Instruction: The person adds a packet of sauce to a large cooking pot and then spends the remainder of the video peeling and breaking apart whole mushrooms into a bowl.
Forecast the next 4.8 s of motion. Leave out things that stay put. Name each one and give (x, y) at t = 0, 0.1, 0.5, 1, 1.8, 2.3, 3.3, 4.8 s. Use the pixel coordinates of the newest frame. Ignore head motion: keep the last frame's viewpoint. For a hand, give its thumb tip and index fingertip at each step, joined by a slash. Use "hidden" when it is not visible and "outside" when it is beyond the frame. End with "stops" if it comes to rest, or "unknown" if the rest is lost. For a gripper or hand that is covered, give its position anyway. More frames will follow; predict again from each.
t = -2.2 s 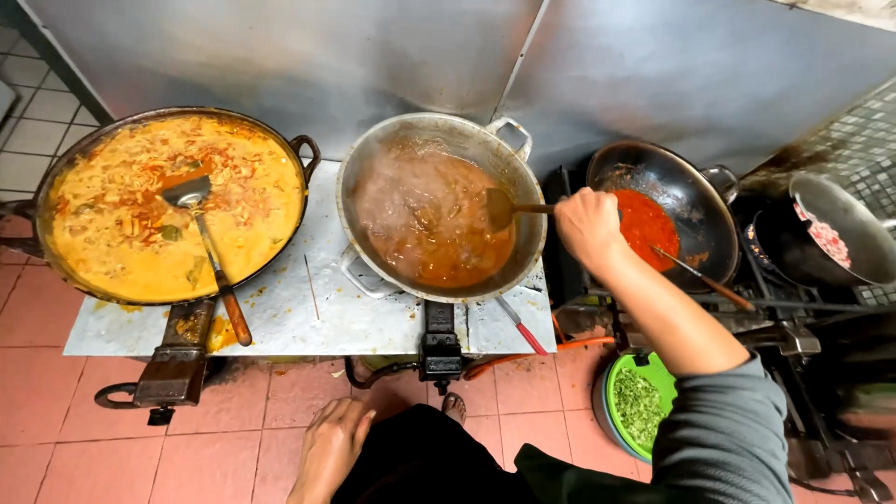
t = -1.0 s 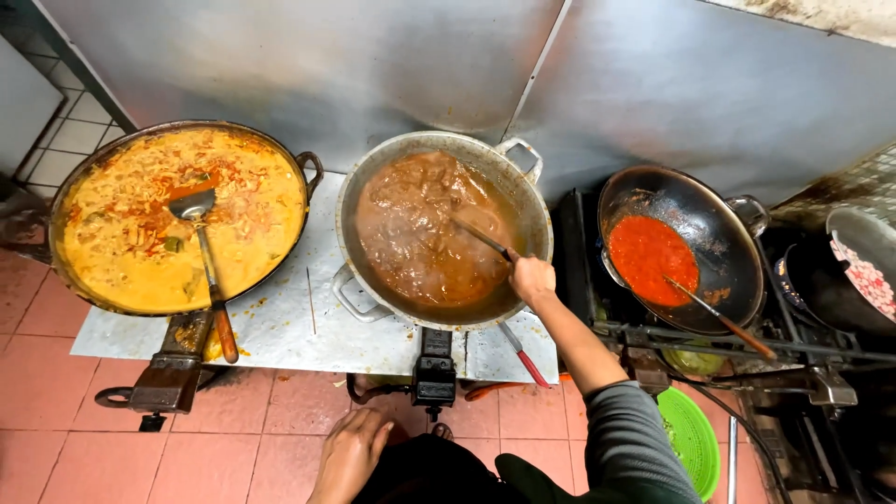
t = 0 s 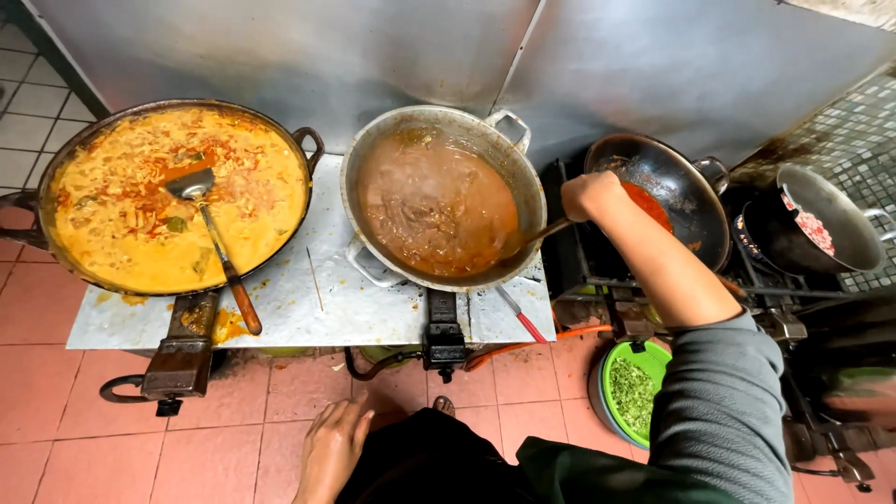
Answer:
long brass spatula with dark handle: (543, 232) (536, 245) (470, 244) (493, 235) (556, 212) (527, 179) (481, 144) (440, 220)
left hand: (368, 414)/(362, 394) (369, 411)/(364, 392) (373, 389)/(366, 377) (378, 391)/(370, 377) (377, 407)/(373, 389) (400, 375)/(389, 369) (466, 349)/(455, 334) (403, 389)/(397, 373)
right hand: (575, 205)/(576, 203) (567, 228)/(586, 235) (492, 273)/(500, 273) (515, 270)/(519, 255) (596, 244)/(596, 233) (565, 194)/(572, 196) (532, 146)/(513, 134) (456, 249)/(449, 259)

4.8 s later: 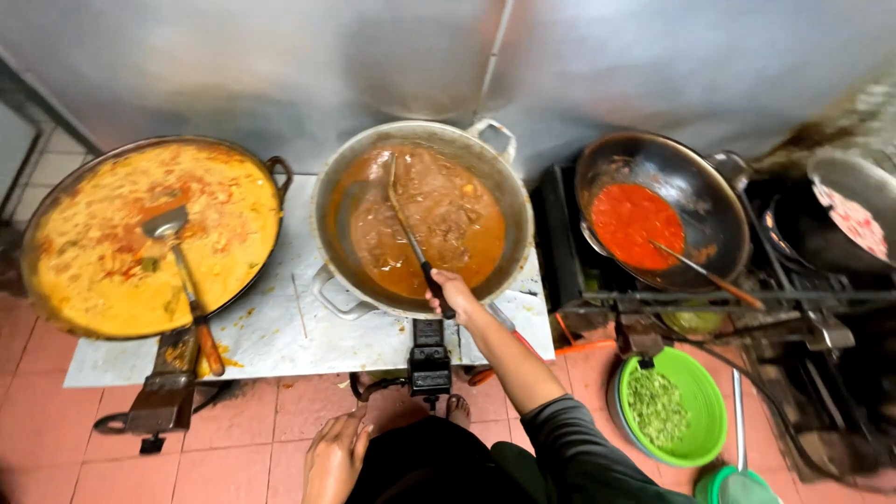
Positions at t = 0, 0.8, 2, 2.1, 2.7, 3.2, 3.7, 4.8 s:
long brass spatula with dark handle: (413, 241) (465, 285) (465, 285) (465, 285) (465, 285) (465, 285) (465, 285) hidden
small metal spatula with wooden handle: (704, 273) (708, 266) (660, 235) (658, 245) (667, 237) (662, 236) (707, 285) hidden
left hand: (365, 426)/(360, 409) (531, 395)/(528, 379) (604, 394)/(597, 378) (620, 388)/(611, 374) (663, 378)/(651, 363) (651, 378)/(641, 374) (644, 386)/(643, 375) outside
right hand: (434, 269)/(428, 279) (718, 304)/(738, 281) (669, 252)/(664, 243) (679, 263)/(670, 253) (694, 248)/(681, 238) (680, 251)/(677, 253) (721, 342)/(740, 307) outside

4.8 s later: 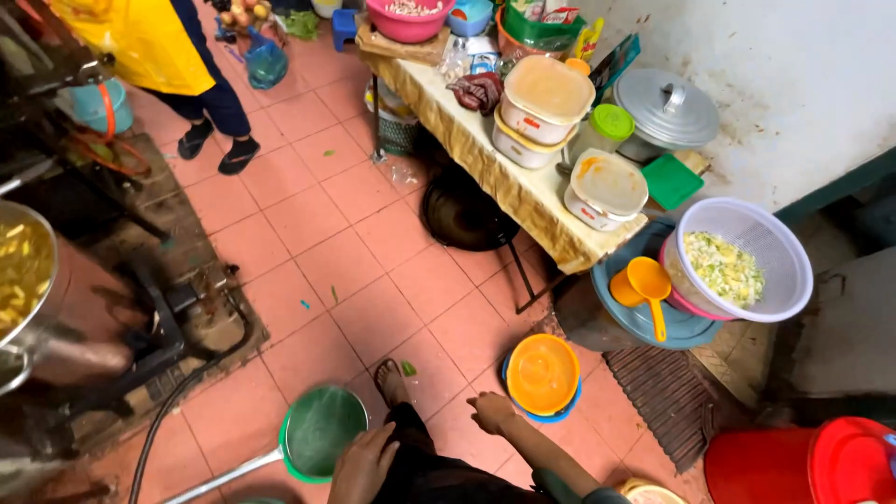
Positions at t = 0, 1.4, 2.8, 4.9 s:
left hand: (395, 445)/(391, 420) (365, 21)/(366, 11) (458, 226)/(468, 231) unknown
right hand: (472, 419)/(468, 403) (425, 35)/(446, 54) (417, 262)/(422, 263) outside

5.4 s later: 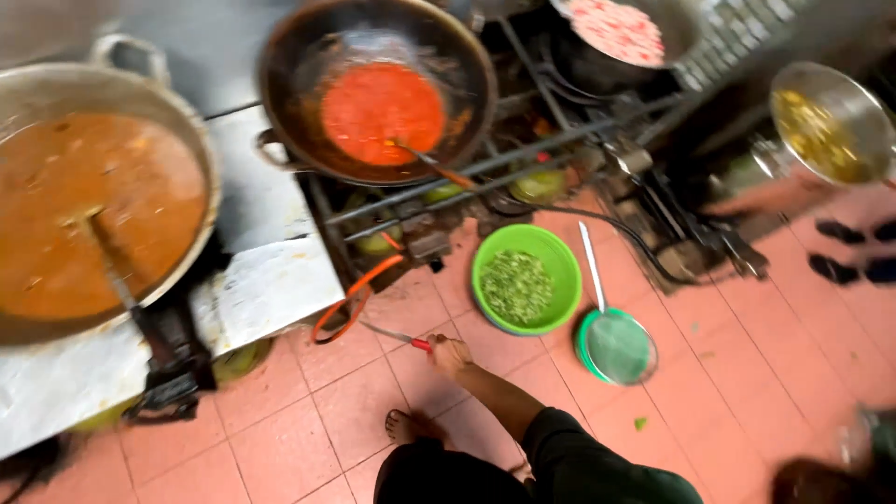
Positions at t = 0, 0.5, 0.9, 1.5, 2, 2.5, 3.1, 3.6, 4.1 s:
red-handled knife: (403, 339) outside outside outside outside outside outside outside outside
right hand: (432, 349)/(433, 341) outside/(674, 502) outside outside outside outside outside outside outside

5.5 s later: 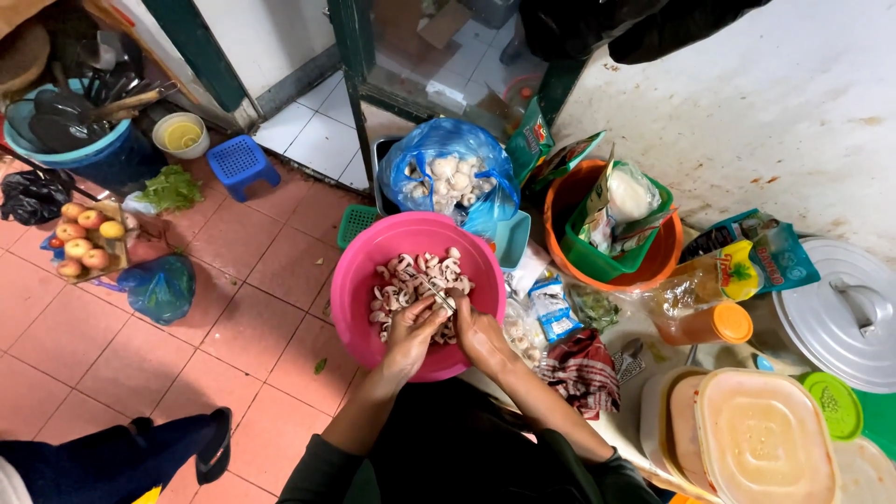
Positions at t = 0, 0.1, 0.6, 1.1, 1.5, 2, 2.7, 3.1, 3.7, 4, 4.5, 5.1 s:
red-handled knife: (442, 298) (443, 299) (437, 299) (443, 302) (436, 304) (542, 335) (571, 340) (590, 326) (463, 311) (460, 313) (450, 313) (436, 312)
white button mushroom: hidden hidden hidden hidden hidden hidden (523, 351) (527, 327) (454, 315) (447, 319) (441, 315) (436, 316)
left hand: (442, 312)/(443, 296) (438, 312)/(439, 296) (435, 308)/(434, 299) (430, 305)/(430, 288) (434, 314)/(433, 298) (493, 350)/(497, 325) (534, 359)/(529, 347) (528, 332)/(529, 317) (467, 323)/(464, 307) (452, 326)/(452, 314) (445, 320)/(442, 304) (440, 321)/(438, 306)
right hand: (458, 320)/(457, 292) (460, 319)/(456, 292) (459, 330)/(452, 299) (457, 326)/(450, 290) (454, 321)/(457, 310) (528, 352)/(542, 354) (547, 351)/(547, 355) (580, 342)/(590, 323) (489, 339)/(479, 306) (463, 327)/(462, 305) (468, 335)/(460, 308) (454, 334)/(451, 316)

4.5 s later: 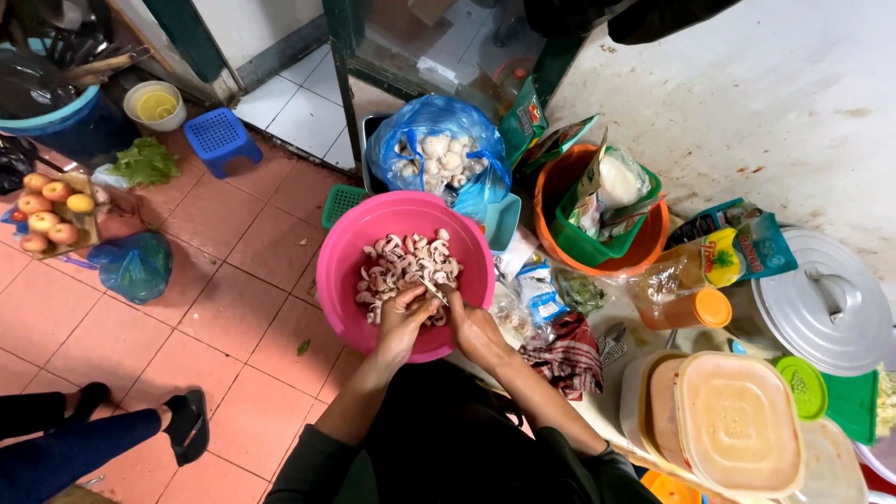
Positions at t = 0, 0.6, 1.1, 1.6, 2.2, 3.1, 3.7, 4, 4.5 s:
red-handled knife: (438, 293) (424, 292) (523, 287) (535, 309) (559, 324) (568, 323) (614, 304) (599, 300) (648, 302)
small clear plastic bag of mushrooms: (512, 315) (512, 315) (512, 315) (511, 330) (522, 320) (542, 310) (558, 312) (556, 306) (575, 307)
left hand: (433, 300)/(430, 284) (427, 301)/(426, 286) (456, 318)/(450, 289) (501, 334)/(504, 318) (503, 319)/(497, 296) (517, 325)/(521, 311) (517, 334)/(516, 323) (529, 324)/(532, 313) (520, 341)/(528, 328)
right hand: (456, 315)/(448, 288) (441, 314)/(439, 296) (526, 312)/(525, 307) (530, 332)/(532, 329) (548, 313)/(540, 319) (564, 307)/(554, 305) (587, 301)/(586, 302) (574, 296)/(573, 296) (611, 306)/(613, 303)

